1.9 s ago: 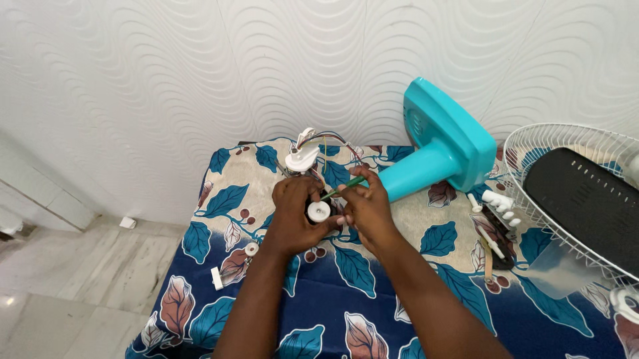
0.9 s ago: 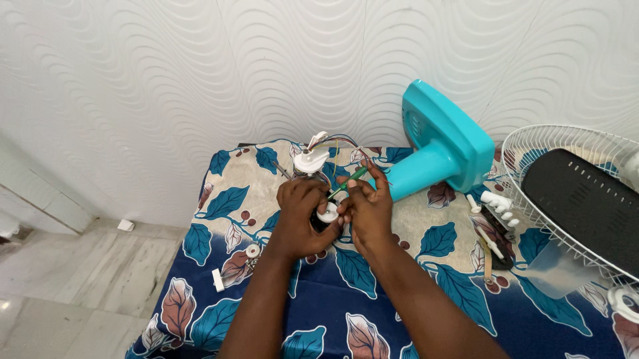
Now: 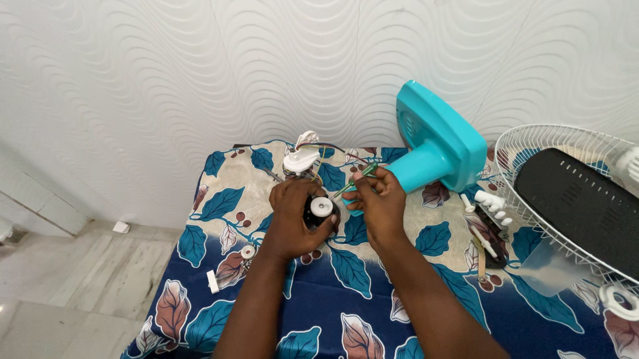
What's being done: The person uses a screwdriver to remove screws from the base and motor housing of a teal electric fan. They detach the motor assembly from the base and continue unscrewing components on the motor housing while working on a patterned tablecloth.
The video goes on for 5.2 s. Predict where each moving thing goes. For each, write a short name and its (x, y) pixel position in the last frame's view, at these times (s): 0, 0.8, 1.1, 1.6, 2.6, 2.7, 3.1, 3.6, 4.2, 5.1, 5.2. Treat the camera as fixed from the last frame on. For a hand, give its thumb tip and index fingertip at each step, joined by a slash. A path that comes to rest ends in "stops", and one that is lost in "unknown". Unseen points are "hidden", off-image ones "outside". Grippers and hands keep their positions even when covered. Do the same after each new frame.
green-handled screwdriver: (353, 182) (352, 192) (360, 188) (353, 194) (351, 221) (350, 225) (343, 219) (361, 204) (348, 188) (334, 180) (333, 180)
right hand: (357, 175)/(363, 170) (355, 185)/(362, 174) (368, 179)/(376, 165) (347, 188)/(358, 177) (340, 221)/(333, 210) (339, 224)/(329, 213) (335, 231)/(328, 215) (350, 203)/(352, 195) (342, 192)/(340, 186) (326, 186)/(325, 174) (325, 189)/(325, 167)

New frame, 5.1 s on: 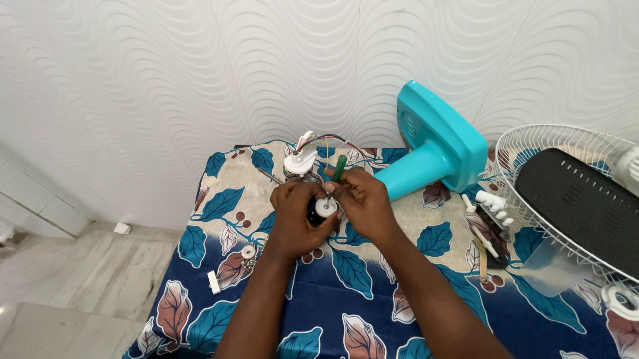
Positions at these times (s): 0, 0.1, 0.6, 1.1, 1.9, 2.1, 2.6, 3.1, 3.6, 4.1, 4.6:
green-handled screwdriver: (335, 179) (335, 180) (332, 181) (335, 182) (331, 182) (334, 182) (337, 183) (341, 187) (355, 210) (351, 223) (348, 224)
right hand: (327, 186)/(326, 174) (326, 189)/(326, 167) (321, 188)/(330, 154) (328, 186)/(335, 153) (329, 187)/(332, 156) (331, 186)/(334, 157) (332, 185)/(341, 160) (342, 192)/(344, 164) (352, 216)/(353, 205) (343, 226)/(341, 216) (341, 227)/(339, 216)

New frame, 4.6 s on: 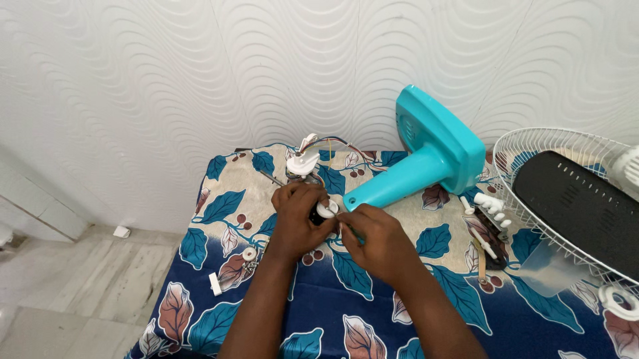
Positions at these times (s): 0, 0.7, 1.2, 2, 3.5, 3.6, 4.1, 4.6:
green-handled screwdriver: (348, 225) (337, 217) (348, 233) (334, 222) (323, 229) (327, 227) (335, 236) (334, 224)
right hand: (341, 228)/(339, 217) (334, 234)/(327, 211) (343, 237)/(334, 222) (326, 236)/(326, 226) (309, 262)/(317, 225) (314, 252)/(320, 220) (330, 242)/(324, 230) (334, 241)/(327, 226)

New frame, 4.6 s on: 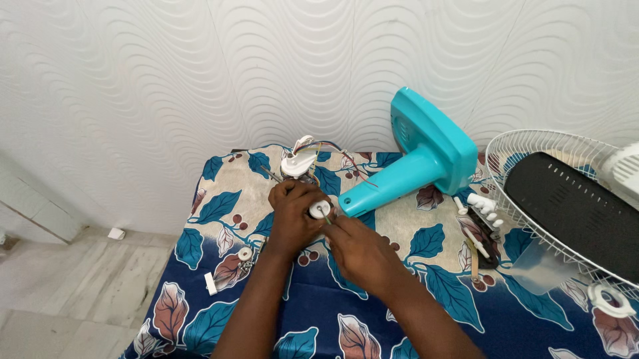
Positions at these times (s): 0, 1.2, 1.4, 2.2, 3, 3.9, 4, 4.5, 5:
green-handled screwdriver: (329, 223) (344, 212) (338, 184) (327, 184) (323, 186) (327, 178) (327, 178) (324, 180) (320, 183)
right hand: (330, 240)/(323, 225) (334, 216)/(335, 207) (333, 186)/(331, 186) (318, 189)/(323, 189) (313, 192)/(325, 190) (314, 186)/(333, 178) (316, 189)/(337, 164) (310, 194)/(329, 151) (315, 195)/(316, 157)

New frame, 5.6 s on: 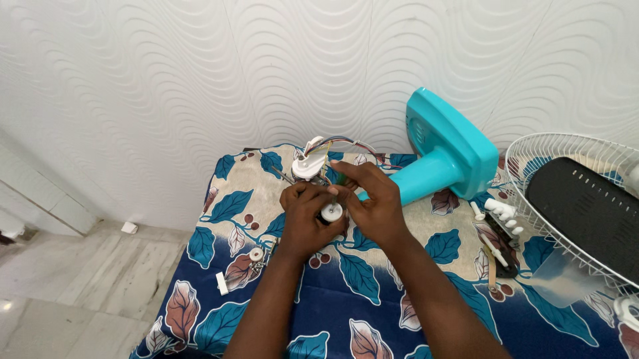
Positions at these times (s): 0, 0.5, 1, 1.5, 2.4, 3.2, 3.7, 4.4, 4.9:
green-handled screwdriver: (337, 182) (333, 187) (337, 189) (355, 215) (343, 215) (337, 219) (354, 220) (335, 223) (340, 215)
fan motor assembly with wires: (318, 191) (318, 191) (318, 191) (319, 189) (318, 190) (317, 192) (312, 187) (285, 189) (299, 195)
left hand: (345, 219)/(337, 195) (345, 219)/(337, 196) (345, 219)/(339, 198) (348, 216)/(340, 198) (344, 218)/(338, 199) (344, 225)/(338, 201) (343, 215)/(335, 196) (267, 178)/(281, 183) (314, 192)/(307, 191)
right hand: (331, 189)/(334, 161) (336, 183)/(329, 165) (335, 185)/(339, 169) (352, 222)/(355, 212) (351, 229)/(342, 215) (342, 242)/(338, 220) (350, 221)/(352, 208) (332, 228)/(331, 215) (338, 224)/(340, 214)

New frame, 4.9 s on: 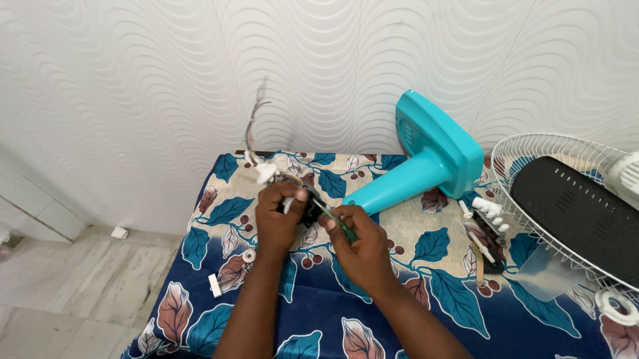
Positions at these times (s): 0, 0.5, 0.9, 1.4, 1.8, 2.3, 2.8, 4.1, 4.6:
green-handled screwdriver: (332, 215) (351, 218) (362, 223) (357, 220) (355, 219) (338, 222) (358, 223) (358, 224) (354, 205)
fan motor assembly with wires: (292, 197) (314, 196) (316, 196) (316, 195) (315, 195) (316, 197) (322, 198) (320, 200) (318, 194)
left hand: (306, 194)/(299, 193) (344, 222)/(333, 203) (341, 225)/(340, 205) (346, 228)/(339, 206) (343, 227)/(339, 209) (346, 230)/(338, 207) (346, 228)/(342, 212) (344, 232)/(342, 213) (350, 219)/(340, 205)
right hand: (330, 225)/(332, 215) (345, 221)/(346, 211) (363, 222)/(363, 217) (356, 222)/(357, 219) (353, 223)/(346, 218) (336, 227)/(333, 221) (354, 230)/(352, 219) (359, 232)/(352, 224) (369, 216)/(360, 204)

